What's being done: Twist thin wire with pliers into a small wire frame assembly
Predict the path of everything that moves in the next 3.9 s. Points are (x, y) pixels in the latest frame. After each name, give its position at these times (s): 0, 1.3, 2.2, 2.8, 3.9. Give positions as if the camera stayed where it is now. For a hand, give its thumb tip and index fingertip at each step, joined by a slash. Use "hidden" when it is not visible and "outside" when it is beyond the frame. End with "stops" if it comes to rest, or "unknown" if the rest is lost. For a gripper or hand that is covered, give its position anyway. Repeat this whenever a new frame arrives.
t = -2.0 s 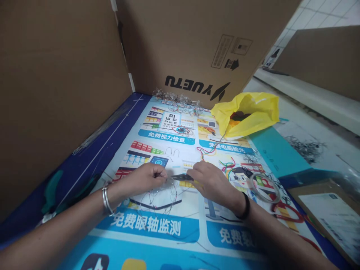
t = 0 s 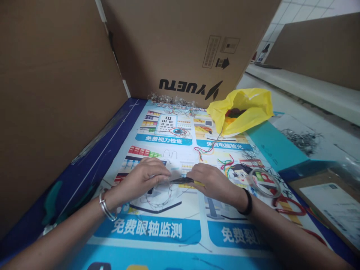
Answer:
left hand: (168, 178)/(173, 178) (159, 169)/(159, 176) (161, 172)/(163, 179) (159, 172)/(161, 178) (160, 171)/(160, 177)
right hand: (190, 183)/(189, 181) (182, 194)/(188, 188) (182, 188)/(187, 184) stops

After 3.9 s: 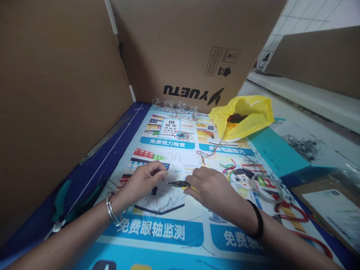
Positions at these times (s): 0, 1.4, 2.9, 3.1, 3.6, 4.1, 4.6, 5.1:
yellow-handled needle-nose pliers: (185, 184) (187, 185) (182, 182) (182, 183) (189, 177) (188, 178) (196, 171) (196, 171)
right hand: (186, 190)/(191, 186) (187, 191)/(190, 186) (190, 183)/(187, 181) (184, 186)/(187, 183) (189, 185)/(192, 178) (186, 185)/(185, 174) (176, 184)/(173, 183) (175, 184)/(171, 182)

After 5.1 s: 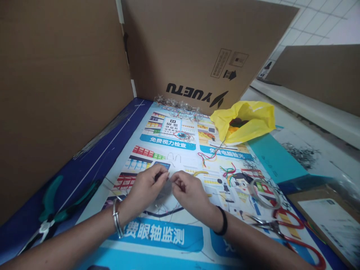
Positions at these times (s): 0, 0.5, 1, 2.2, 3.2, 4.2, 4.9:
yellow-handled needle-nose pliers: (198, 174) (198, 174) (198, 174) (198, 174) (189, 179) (194, 179) (187, 185)
right hand: (176, 185)/(172, 184) (177, 184)/(173, 186) (177, 184)/(173, 187) (172, 187)/(170, 190) (189, 184)/(186, 178) (198, 183)/(194, 179) (185, 192)/(186, 188)

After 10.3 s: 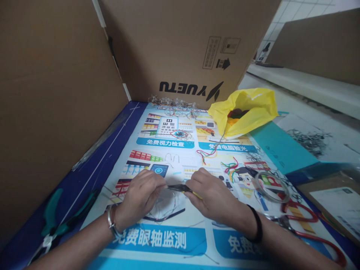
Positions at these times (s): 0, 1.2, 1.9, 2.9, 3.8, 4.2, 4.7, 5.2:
yellow-handled needle-nose pliers: (186, 188) (184, 187) (181, 186) (181, 187) (183, 186) (197, 174) (190, 167) (186, 169)
thin silver wire frame assembly: (165, 200) (163, 198) (163, 198) (163, 199) (162, 197) (160, 187) (161, 188) (162, 190)
left hand: (161, 186)/(166, 188) (160, 180)/(162, 182) (160, 178)/(161, 182) (161, 179)/(162, 183) (161, 178)/(162, 181) (155, 169)/(155, 170) (157, 168)/(157, 173) (157, 169)/(157, 174)
right hand: (187, 193)/(190, 193) (186, 193)/(189, 192) (185, 192)/(188, 188) (185, 193)/(188, 190) (184, 191)/(187, 191) (196, 177)/(199, 176) (188, 169)/(194, 169) (187, 173)/(190, 172)

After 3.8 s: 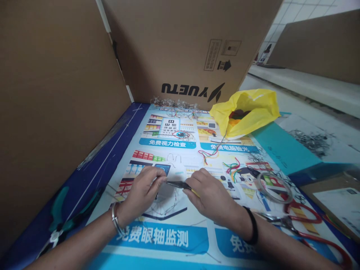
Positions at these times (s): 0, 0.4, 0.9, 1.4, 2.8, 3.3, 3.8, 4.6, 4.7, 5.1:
yellow-handled needle-nose pliers: (185, 185) (199, 174) (192, 167) (188, 169) (188, 172) (185, 178) (184, 177) stops
thin silver wire frame assembly: (165, 196) (163, 186) (164, 187) (164, 189) stops
left hand: (164, 177)/(165, 180) (158, 168)/(158, 170) (160, 168)/(160, 172) (160, 168)/(160, 173) (156, 168)/(157, 172) (160, 172)/(164, 167) (158, 173)/(162, 175) stops
right hand: (186, 190)/(189, 190) (198, 176)/(201, 176) (190, 169)/(196, 169) (189, 173)/(192, 172) (186, 177)/(189, 176) (184, 184)/(187, 182) stops

